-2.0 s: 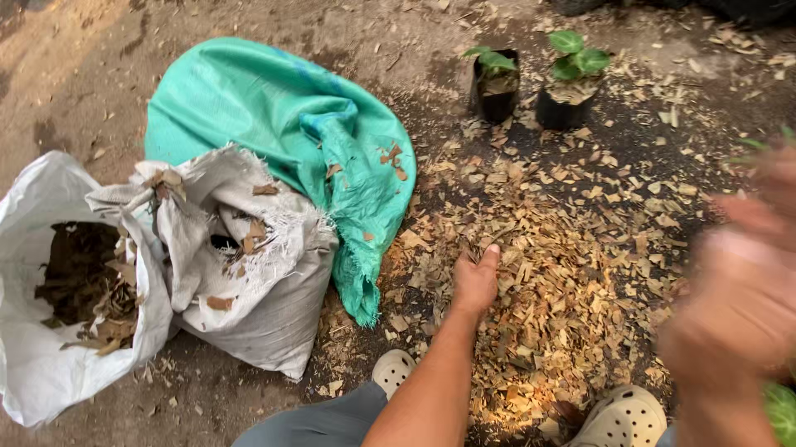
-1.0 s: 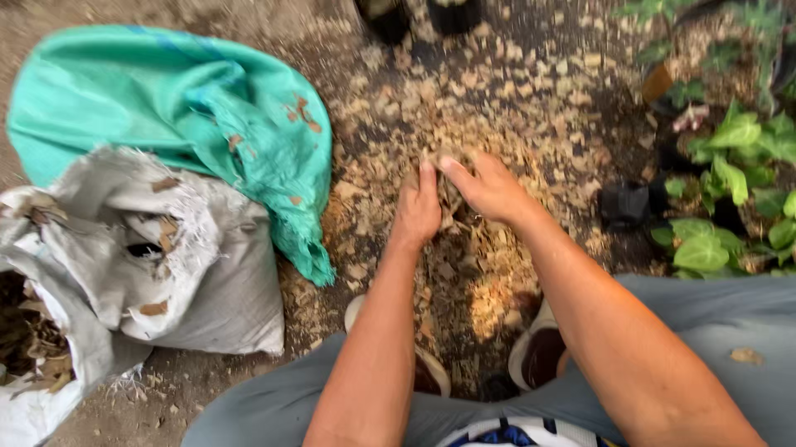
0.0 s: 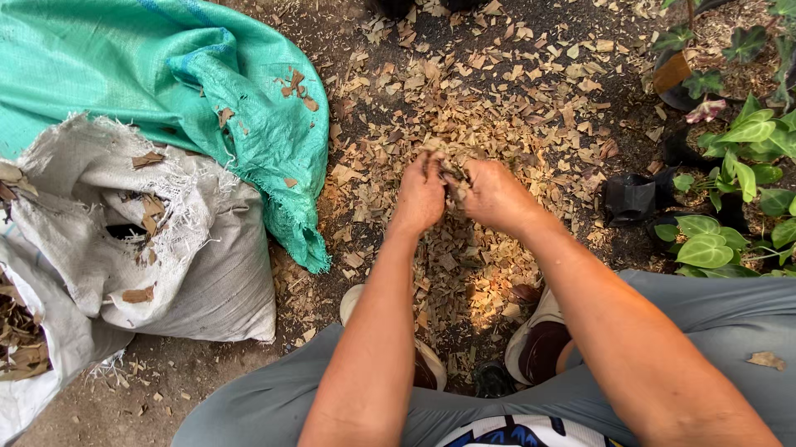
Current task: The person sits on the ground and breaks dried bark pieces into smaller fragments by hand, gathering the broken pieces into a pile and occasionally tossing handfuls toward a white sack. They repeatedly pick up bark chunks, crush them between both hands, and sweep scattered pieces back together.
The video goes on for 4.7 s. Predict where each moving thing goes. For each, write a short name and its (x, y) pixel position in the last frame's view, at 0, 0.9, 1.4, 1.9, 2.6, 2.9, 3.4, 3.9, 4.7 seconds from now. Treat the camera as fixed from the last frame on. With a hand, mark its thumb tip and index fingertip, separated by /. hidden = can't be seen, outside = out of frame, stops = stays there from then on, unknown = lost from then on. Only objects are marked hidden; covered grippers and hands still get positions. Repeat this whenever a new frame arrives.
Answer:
pile of dried brown bark pieces: (450, 168) (456, 169) (459, 195) (448, 188) (453, 166) (464, 168) (465, 163) (455, 165) (464, 168)
left hand: (433, 157)/(442, 165) (459, 159)/(453, 147) (406, 238)/(382, 244) (416, 211)/(407, 211) (425, 180)/(399, 190) (449, 166)/(452, 184) (458, 157)/(460, 168) (409, 155)/(441, 148) (467, 179)/(463, 183)
right hand: (458, 181)/(462, 197) (467, 152)/(463, 174) (519, 231)/(537, 241) (471, 226)/(483, 232) (478, 160)/(476, 155) (458, 164)/(480, 167) (481, 161)/(463, 177) (468, 166)/(470, 189) (477, 155)/(487, 190)

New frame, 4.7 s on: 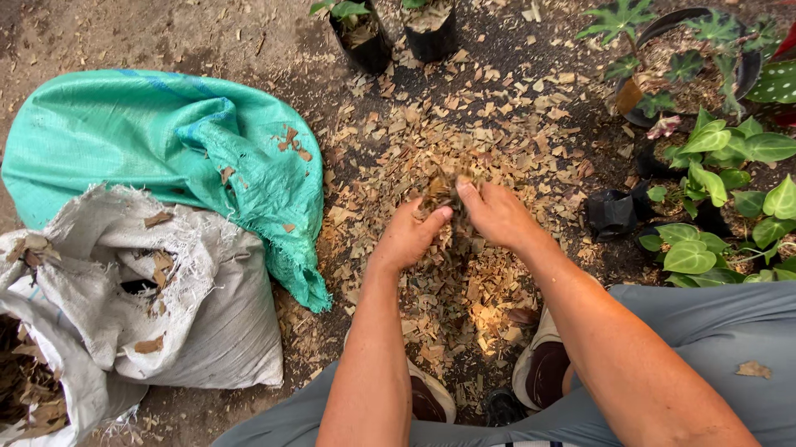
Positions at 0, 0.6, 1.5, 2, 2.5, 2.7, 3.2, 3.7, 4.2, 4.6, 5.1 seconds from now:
left hand: (450, 209)/(448, 213) (436, 189)/(440, 197) (439, 190)/(441, 187) (432, 212)/(436, 224) (435, 249)/(406, 242) (435, 230)/(415, 232) (409, 210)/(403, 230) (430, 217)/(434, 214) (425, 188)/(437, 199) (433, 210)/(431, 224) (450, 209)/(448, 215)
right hand: (458, 186)/(473, 218) (467, 188)/(457, 205) (459, 194)/(447, 217) (448, 221)/(455, 225) (504, 232)/(519, 224) (471, 242)/(479, 234) (446, 220)/(442, 218) (453, 192)/(465, 211) (446, 196)/(456, 224) (448, 212)/(463, 218) (462, 188)/(456, 211)

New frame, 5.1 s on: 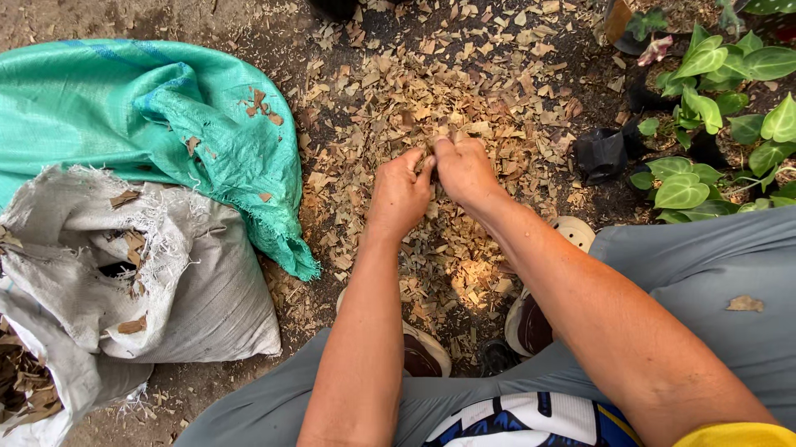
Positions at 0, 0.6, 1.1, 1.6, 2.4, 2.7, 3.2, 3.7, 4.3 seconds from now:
pile of dried brown bark pieces: (435, 155) (438, 167) (438, 164) (422, 139) (417, 144) (422, 144) (427, 150) (408, 148) (413, 152)
left hand: (429, 162)/(428, 169) (410, 215)/(406, 212) (389, 195)/(369, 197) (394, 164)/(397, 169) (411, 153)/(407, 154) (415, 154)/(419, 155) (424, 147)/(433, 157) (383, 147)/(397, 152) (396, 136)/(384, 148)
right hand: (442, 140)/(438, 165) (457, 219)/(460, 225) (503, 144)/(531, 134) (422, 160)/(432, 145) (416, 136)/(433, 126) (444, 140)/(432, 154) (439, 127)/(433, 147) (411, 158)/(423, 163) (421, 122)/(417, 103)

